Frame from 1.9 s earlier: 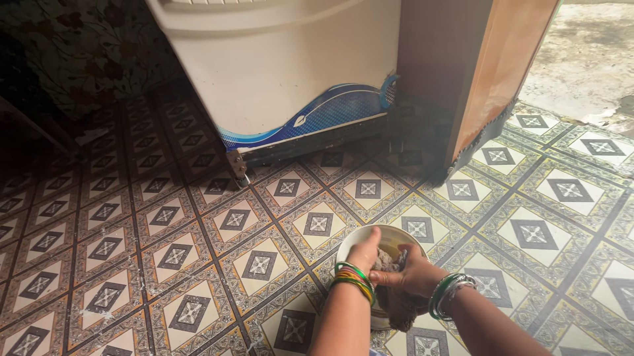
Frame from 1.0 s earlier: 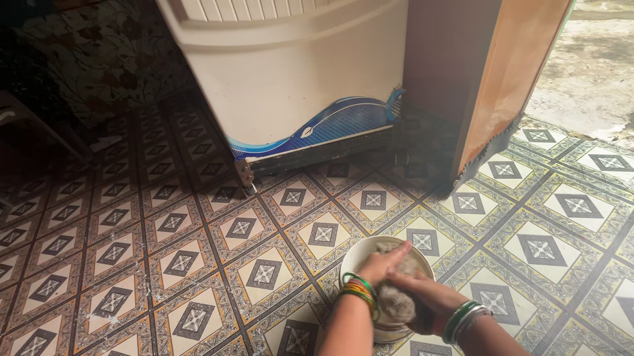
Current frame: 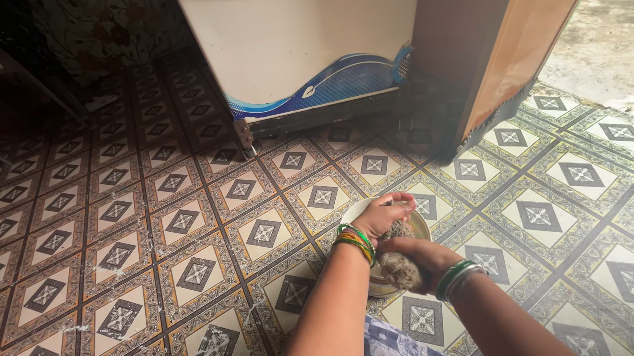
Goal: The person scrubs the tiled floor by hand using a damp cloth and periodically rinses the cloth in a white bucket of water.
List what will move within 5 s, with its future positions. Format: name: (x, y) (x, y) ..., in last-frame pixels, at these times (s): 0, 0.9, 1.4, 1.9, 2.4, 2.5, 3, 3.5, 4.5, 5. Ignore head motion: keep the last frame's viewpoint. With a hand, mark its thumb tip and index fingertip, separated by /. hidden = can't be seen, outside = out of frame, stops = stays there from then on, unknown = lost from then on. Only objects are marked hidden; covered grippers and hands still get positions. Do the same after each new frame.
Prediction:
grey-brown cleaning cloth: (398, 255) (396, 231) (396, 228) (400, 228) (399, 220) (400, 220) (398, 226) (397, 229) (401, 214) (404, 214)
left hand: (413, 205)/(412, 200) (388, 198)/(382, 197) (369, 184)/(387, 197) (421, 208)/(409, 205) (405, 205)/(393, 209) (401, 206)/(392, 210) (390, 212)/(386, 213) (397, 211)/(381, 214) (383, 199)/(401, 203) (392, 205)/(397, 213)
right hand: (386, 242)/(380, 252) (382, 239)/(405, 232) (390, 246)/(396, 229) (380, 245)/(394, 230) (386, 247)/(405, 230) (387, 247)/(404, 231) (381, 248)/(402, 233) (384, 250)/(401, 237) (391, 212)/(395, 199) (388, 207)/(391, 205)

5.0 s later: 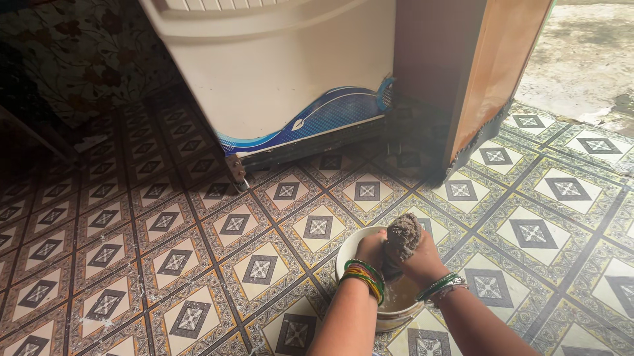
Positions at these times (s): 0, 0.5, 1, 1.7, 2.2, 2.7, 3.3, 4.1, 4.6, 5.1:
grey-brown cleaning cloth: (400, 244) (403, 250) (414, 244) (414, 237) (408, 243) (407, 242) (380, 238) (362, 226) (419, 245) (431, 250)
white plastic bucket: (381, 282) (381, 282) (381, 282) (381, 282) (381, 282) (381, 282) (378, 278) (243, 267) (248, 262) (248, 262)
left hand: (387, 233)/(392, 242) (380, 235)/(389, 243) (382, 226)/(392, 236) (353, 220)/(386, 237) (366, 227)/(393, 242) (365, 233)/(395, 244) (412, 293)/(411, 288) (273, 275)/(250, 248) (414, 247)/(406, 234) (389, 208)/(383, 211)
right hand: (383, 240)/(386, 238) (390, 248)/(395, 234) (406, 234)/(407, 228) (402, 233)/(406, 229) (395, 241)/(398, 236) (400, 232)/(405, 222) (379, 232)/(388, 214) (385, 209)/(380, 210) (403, 224)/(411, 212) (460, 232)/(458, 226)

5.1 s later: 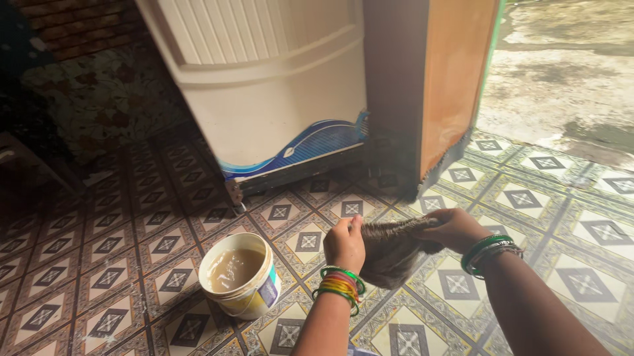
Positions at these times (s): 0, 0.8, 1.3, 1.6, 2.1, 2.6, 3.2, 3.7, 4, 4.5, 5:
grey-brown cleaning cloth: (394, 249) (455, 278) (406, 332) (406, 315) (399, 280) (396, 268) (434, 310) (443, 327) (444, 325) (457, 328) (477, 305)
left hand: (357, 215)/(354, 219) (410, 272)/(408, 261) outside/(410, 333) outside/(403, 299) (404, 321)/(396, 265) (400, 304)/(392, 252) outside/(431, 303) outside/(443, 315) outside/(445, 311) outside/(458, 309) (479, 352)/(476, 285)
right hand: (415, 231)/(416, 228) (479, 258)/(477, 254) outside/(411, 344) outside/(406, 311) (407, 316)/(399, 275) (403, 300)/(395, 262) outside/(438, 323) outside/(445, 335) outside/(445, 330) outside/(458, 325) (480, 345)/(483, 298)

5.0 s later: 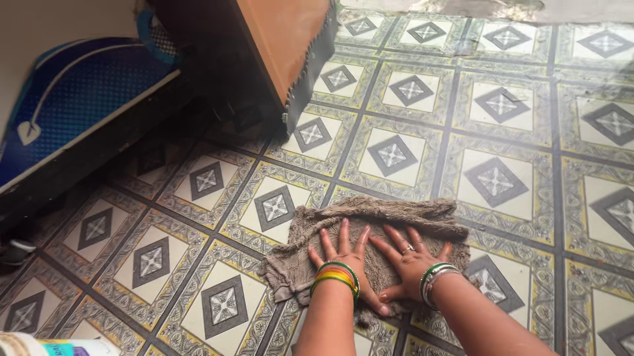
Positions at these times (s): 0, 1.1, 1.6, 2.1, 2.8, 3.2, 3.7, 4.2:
grey-brown cleaning cloth: (369, 253) (395, 231) (394, 185) (402, 218) (420, 249) (423, 231) (433, 246) (442, 269)
left hand: (382, 317)/(362, 224) (410, 290)/(392, 204) (410, 229)/(393, 164) (423, 280)/(401, 205) (434, 317)/(416, 227) (437, 287)/(423, 202) (427, 303)/(434, 233) (450, 341)/(437, 243)
right hand: (381, 307)/(373, 239) (401, 271)/(400, 218) (397, 205)/(399, 175) (406, 252)/(408, 217) (421, 286)/(425, 244) (423, 257)/(432, 220) (430, 294)/(444, 257) (433, 309)/(452, 257)

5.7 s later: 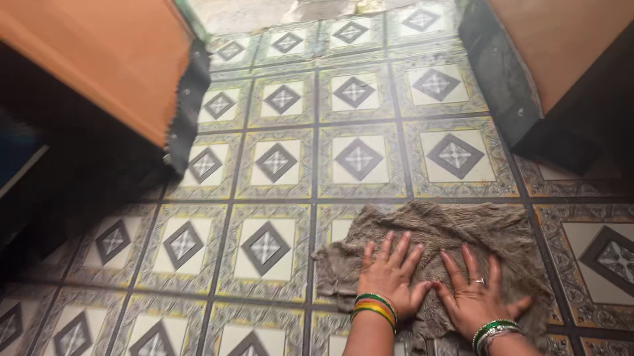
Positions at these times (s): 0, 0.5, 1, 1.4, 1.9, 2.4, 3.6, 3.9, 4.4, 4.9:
grey-brown cleaning cloth: (436, 267) (428, 218) (464, 263) (470, 252) (476, 214) (493, 225) (501, 181) (488, 204) (469, 266) (450, 227)
left hand: (431, 282)/(421, 241) (427, 227)/(421, 187) (463, 283)/(449, 236) (475, 266)/(468, 224) (472, 216)/(478, 185) (493, 251)/(489, 211) (494, 185)/(501, 154) (481, 215)/(485, 180) (457, 292)/(460, 250) (438, 238)/(441, 202)
right hand: (435, 290)/(446, 256) (434, 220)/(446, 194) (466, 274)/(473, 243) (476, 260)/(482, 231) (479, 213)/(493, 190) (494, 249)/(503, 225) (502, 181)/(514, 162) (491, 211)/(499, 187) (465, 284)/(473, 257) (446, 232)/(453, 207)

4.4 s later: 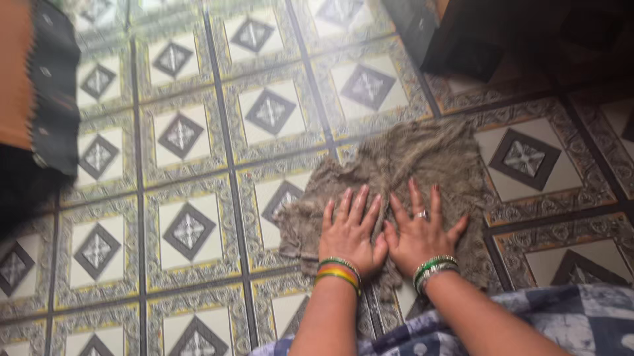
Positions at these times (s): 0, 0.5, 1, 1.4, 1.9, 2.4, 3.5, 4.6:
grey-brown cleaning cloth: (388, 208) (367, 173) (354, 174) (342, 220) (327, 193) (326, 175) (267, 212) (252, 221)
left hand: (379, 237)/(377, 194) (356, 187)/(353, 149) (344, 184)/(337, 148) (335, 247)/(323, 208) (324, 209)/(313, 175) (323, 189)/(311, 156) (269, 236)/(249, 207) (243, 228)/(229, 210)
right hand: (388, 226)/(393, 198) (365, 178)/(369, 151) (352, 175)/(355, 148) (341, 233)/(339, 200) (332, 197)/(331, 169) (330, 178)/(328, 146) (266, 226)/(267, 199) (252, 246)/(235, 213)

